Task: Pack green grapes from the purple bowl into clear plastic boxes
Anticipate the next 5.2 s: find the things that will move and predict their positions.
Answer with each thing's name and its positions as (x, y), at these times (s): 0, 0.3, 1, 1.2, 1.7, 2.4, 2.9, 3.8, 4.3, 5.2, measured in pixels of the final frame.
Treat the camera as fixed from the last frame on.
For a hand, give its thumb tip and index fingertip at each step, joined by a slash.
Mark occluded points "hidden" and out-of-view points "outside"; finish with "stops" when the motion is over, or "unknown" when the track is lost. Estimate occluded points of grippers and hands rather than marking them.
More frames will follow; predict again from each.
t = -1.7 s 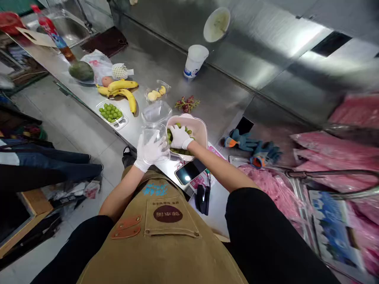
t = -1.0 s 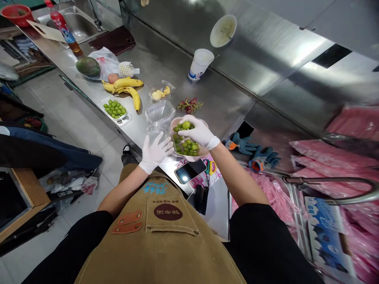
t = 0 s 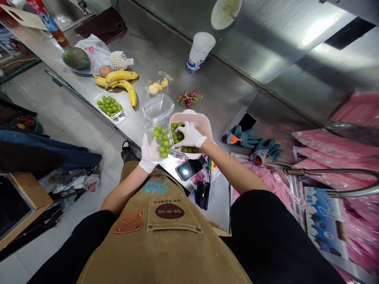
handful of green grapes: (179, 134) (179, 141) (162, 137) hidden hidden hidden hidden hidden hidden hidden
handful of green grapes: hidden hidden hidden hidden (177, 131) (179, 136) (156, 140) hidden hidden hidden
left hand: (145, 134)/(161, 129) (146, 134)/(163, 129) (146, 134)/(159, 128) (147, 133)/(161, 128) (147, 133)/(164, 129) (147, 133)/(163, 130) (147, 133)/(159, 131) (152, 146)/(147, 129) (155, 148)/(145, 128) (158, 150)/(143, 129)
right hand: (174, 147)/(176, 133) (176, 149)/(175, 142) (156, 143)/(158, 140) (170, 127)/(165, 123) (169, 138)/(174, 130) (173, 135)/(175, 134) (153, 143)/(152, 138) (161, 153)/(162, 146) (163, 150)/(162, 144) (163, 146)/(162, 138)

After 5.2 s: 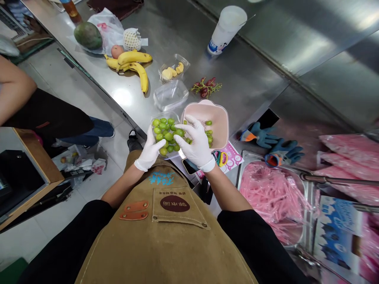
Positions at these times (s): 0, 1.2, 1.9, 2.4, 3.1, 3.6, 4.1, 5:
clear plastic box: (166, 134) (163, 130) (159, 130) (147, 125) (128, 99) (116, 85) stops
a few green grapes: hidden hidden (163, 138) (189, 109) (174, 88) (167, 100) (167, 101) hidden
left hand: (167, 140)/(153, 117) (168, 138)/(155, 116) (152, 127)/(149, 117) (139, 121)/(138, 115) (118, 91)/(117, 90) (142, 84)/(142, 80) (161, 92)/(162, 91) unknown
right hand: (173, 137)/(172, 128) (173, 145)/(171, 139) (160, 141)/(162, 138) (189, 99)/(184, 108) (171, 96)/(170, 96) (190, 94)/(186, 94) (190, 148)/(194, 129) (190, 145)/(183, 135)

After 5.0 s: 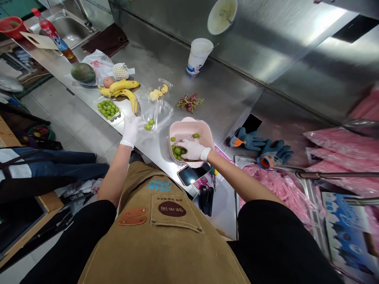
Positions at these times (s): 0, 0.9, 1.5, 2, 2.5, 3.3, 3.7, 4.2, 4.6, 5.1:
clear plastic box: hidden (152, 140) (148, 140) (148, 139) (147, 142) (151, 144) (151, 144) (149, 145) (147, 146) (151, 147)
handful of green grapes: (179, 151) (150, 140) (150, 144) (150, 143) (149, 147) (153, 148) hidden hidden hidden hidden
handful of green grapes: hidden hidden (176, 150) (176, 150) (179, 152) (169, 131) hidden hidden hidden hidden
right hand: (182, 157)/(175, 148) (150, 132)/(149, 123) (176, 157)/(168, 144) (177, 158)/(171, 152) (178, 158)/(176, 157) (162, 140)/(163, 134) (175, 134)/(170, 127) (189, 148)/(186, 140) (186, 141)/(184, 142) (162, 138)/(160, 135)

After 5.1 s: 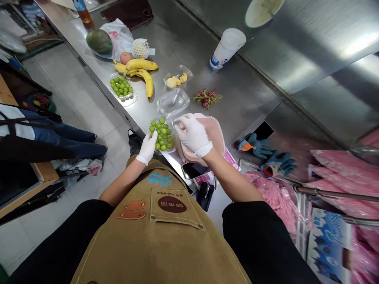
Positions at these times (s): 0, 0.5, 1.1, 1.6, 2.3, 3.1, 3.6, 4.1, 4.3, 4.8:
clear plastic box: (162, 134) (162, 134) (159, 133) (159, 134) (162, 136) (138, 119) (139, 111) (140, 103) stops
pink plastic colander: (201, 140) (201, 140) (201, 140) (201, 140) (201, 140) (201, 140) (201, 140) (199, 139) (206, 135) (169, 128)
a few green grapes: hidden (197, 151) (198, 146) (169, 138) hidden hidden hidden hidden hidden hidden
left hand: (158, 129)/(158, 131) (164, 131)/(161, 131) (160, 131)/(157, 132) (158, 127)/(158, 130) (166, 138)/(163, 133) (141, 115)/(137, 114) unknown
right hand: (177, 126)/(174, 124) (193, 158)/(194, 154) (198, 149)/(197, 148) (166, 141)/(165, 137) (171, 142)/(171, 131) (228, 140)/(228, 138) (225, 142)/(227, 141) (216, 145)/(214, 149) (218, 141)/(216, 145) (112, 117)/(118, 112)

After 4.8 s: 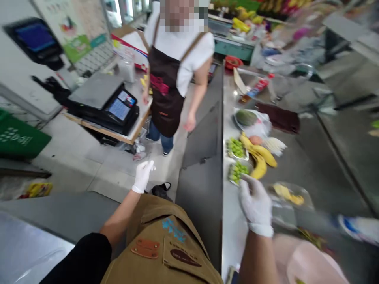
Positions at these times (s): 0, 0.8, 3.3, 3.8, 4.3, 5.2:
white cold room door: hidden outside hidden (162, 85) stops
left hand: (153, 160)/(150, 170) outside/(9, 166) unknown
right hand: (241, 181)/(239, 177) (53, 131)/(55, 133) unknown

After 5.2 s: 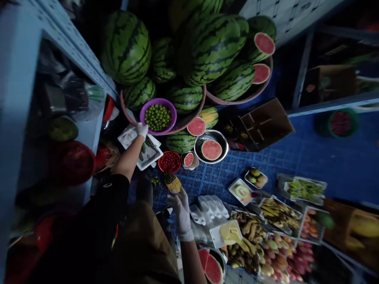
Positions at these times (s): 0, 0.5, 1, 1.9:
purple bowl of green grapes: (158, 117) (165, 135) (174, 161) outside
right hand: (177, 196)/(179, 187) (174, 192)/(171, 192) (187, 226)/(187, 216) outside

